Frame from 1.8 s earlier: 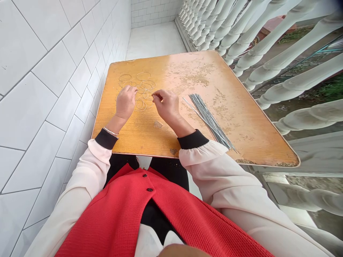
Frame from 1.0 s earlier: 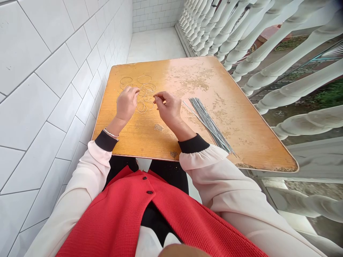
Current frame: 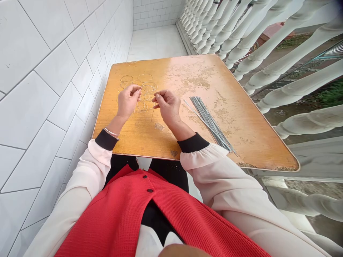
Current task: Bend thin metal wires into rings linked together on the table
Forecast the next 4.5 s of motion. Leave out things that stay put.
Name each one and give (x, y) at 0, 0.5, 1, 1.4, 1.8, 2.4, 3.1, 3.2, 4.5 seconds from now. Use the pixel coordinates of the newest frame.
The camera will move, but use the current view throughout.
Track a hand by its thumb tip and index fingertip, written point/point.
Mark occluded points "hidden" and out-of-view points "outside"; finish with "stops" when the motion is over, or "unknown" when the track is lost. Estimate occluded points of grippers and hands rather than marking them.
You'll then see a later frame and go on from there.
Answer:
thin silver metal wire: (148, 94) (148, 94) (149, 94) (149, 96) (150, 96) (150, 97) (149, 98) (149, 98) (142, 102)
left hand: (139, 90)/(142, 90) (139, 94)/(140, 97) (143, 89)/(142, 96) (142, 86)/(142, 100) (146, 89)/(147, 100) (145, 94)/(150, 96) (144, 94)/(147, 94) (144, 94)/(147, 95) (132, 82)/(151, 92)
right hand: (155, 94)/(154, 97) (156, 93)/(155, 96) (157, 89)/(157, 95) (155, 90)/(155, 96) (156, 91)/(156, 96) (153, 93)/(156, 97) (150, 101)/(153, 98) (149, 100)/(153, 99) (140, 109)/(145, 112)

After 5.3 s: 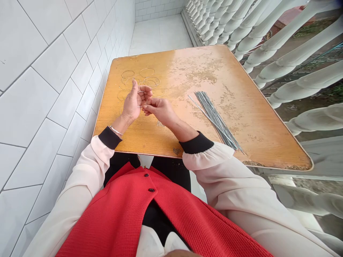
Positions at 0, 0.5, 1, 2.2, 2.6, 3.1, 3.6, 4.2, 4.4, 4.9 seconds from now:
left hand: (131, 78)/(149, 89) (131, 78)/(146, 83) (138, 90)/(141, 87) (143, 96)/(141, 95) (147, 94)/(145, 95) (152, 106)/(152, 85) (149, 105)/(151, 92) (148, 103)/(151, 92) (148, 105)/(152, 89) (148, 105)/(148, 82)
right hand: (141, 107)/(146, 110) (143, 103)/(147, 106) (148, 98)/(148, 100) (148, 98)/(149, 99) (150, 95)/(153, 100) (148, 100)/(151, 104) (149, 105)/(150, 108) (146, 105)/(147, 105) (146, 102)/(147, 103) (149, 98)/(151, 101)

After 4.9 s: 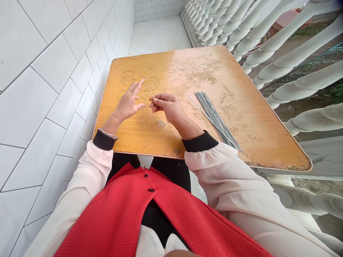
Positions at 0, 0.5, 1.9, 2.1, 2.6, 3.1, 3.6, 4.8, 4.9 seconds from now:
left hand: (147, 105)/(148, 82) (147, 100)/(148, 98) (149, 98)/(149, 96) (149, 98)/(150, 96) (149, 98)/(149, 96) (149, 107)/(148, 78) (136, 86)/(157, 85) (132, 82)/(147, 95) (128, 83)/(149, 90)
right hand: (149, 99)/(151, 102) (150, 98)/(151, 101) (147, 97)/(151, 102) (146, 98)/(150, 102) (147, 98)/(150, 101) (149, 99)/(149, 99) (145, 103)/(147, 109) (143, 104)/(145, 109) (143, 103)/(145, 107)

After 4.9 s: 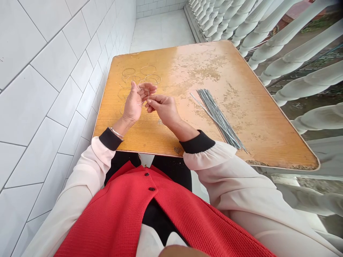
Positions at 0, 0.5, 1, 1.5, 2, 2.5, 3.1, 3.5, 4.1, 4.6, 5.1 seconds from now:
thin silver metal wire: (146, 96) (145, 96) (146, 98) (146, 96) (149, 93) (151, 91) (153, 91) (150, 93) (151, 95) (149, 92) (149, 92)
left hand: (129, 80)/(150, 88) (121, 79)/(146, 80) (131, 78)/(149, 91) (125, 78)/(146, 82) (140, 83)/(144, 89) (140, 81)/(146, 87) (151, 88)/(151, 93) (143, 88)/(146, 91) (144, 87)/(147, 91) (142, 85)/(145, 89) (141, 87)/(145, 89)
right hand: (144, 100)/(146, 105) (147, 101)/(146, 101) (144, 100)/(146, 105) (146, 97)/(148, 101) (151, 93)/(153, 98) (152, 93)/(155, 97) (154, 92)/(155, 95) (154, 88)/(152, 96) (152, 92)/(155, 100) (152, 91)/(152, 97) (153, 93)/(151, 95)

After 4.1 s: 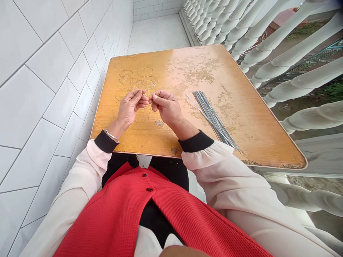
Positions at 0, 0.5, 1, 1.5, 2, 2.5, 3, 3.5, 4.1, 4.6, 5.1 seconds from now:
left hand: (141, 88)/(144, 93) (139, 87)/(142, 90) (139, 89)/(142, 91) (140, 90)/(142, 92) (141, 90)/(144, 93) (141, 100)/(144, 80) (144, 105)/(146, 89) (146, 108)/(148, 90) (147, 107)/(147, 93) (146, 106)/(146, 88) (143, 100)/(140, 81)
right hand: (149, 94)/(152, 102) (149, 93)/(149, 98) (149, 94)/(148, 97) (145, 96)/(145, 101) (144, 97)/(145, 100) (148, 98)/(147, 97) (147, 101)/(144, 100) (146, 101)/(144, 97) (144, 103)/(144, 100) (142, 103)/(143, 102) (143, 99)/(146, 100)

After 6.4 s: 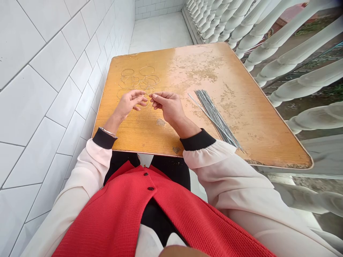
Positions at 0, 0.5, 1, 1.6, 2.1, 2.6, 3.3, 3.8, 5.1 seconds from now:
thin silver metal wire: (148, 95) (151, 90) (155, 85) (160, 82) (158, 82) (155, 85) (160, 81) (160, 80) (156, 82)
left hand: (144, 94)/(146, 94) (153, 118)/(153, 117) (153, 122)/(152, 120) (153, 119)/(150, 118) (153, 119)/(151, 121) (153, 121)/(152, 124) (152, 119)/(149, 118) (150, 117)/(153, 118) (151, 117)/(145, 120)
right hand: (148, 95)/(151, 99) (154, 91)/(155, 96) (158, 87)/(159, 92) (163, 83)/(164, 89) (161, 84)/(161, 90) (157, 87)/(158, 91) (162, 82)/(164, 88) (163, 83)/(164, 88) (159, 88)/(160, 89)

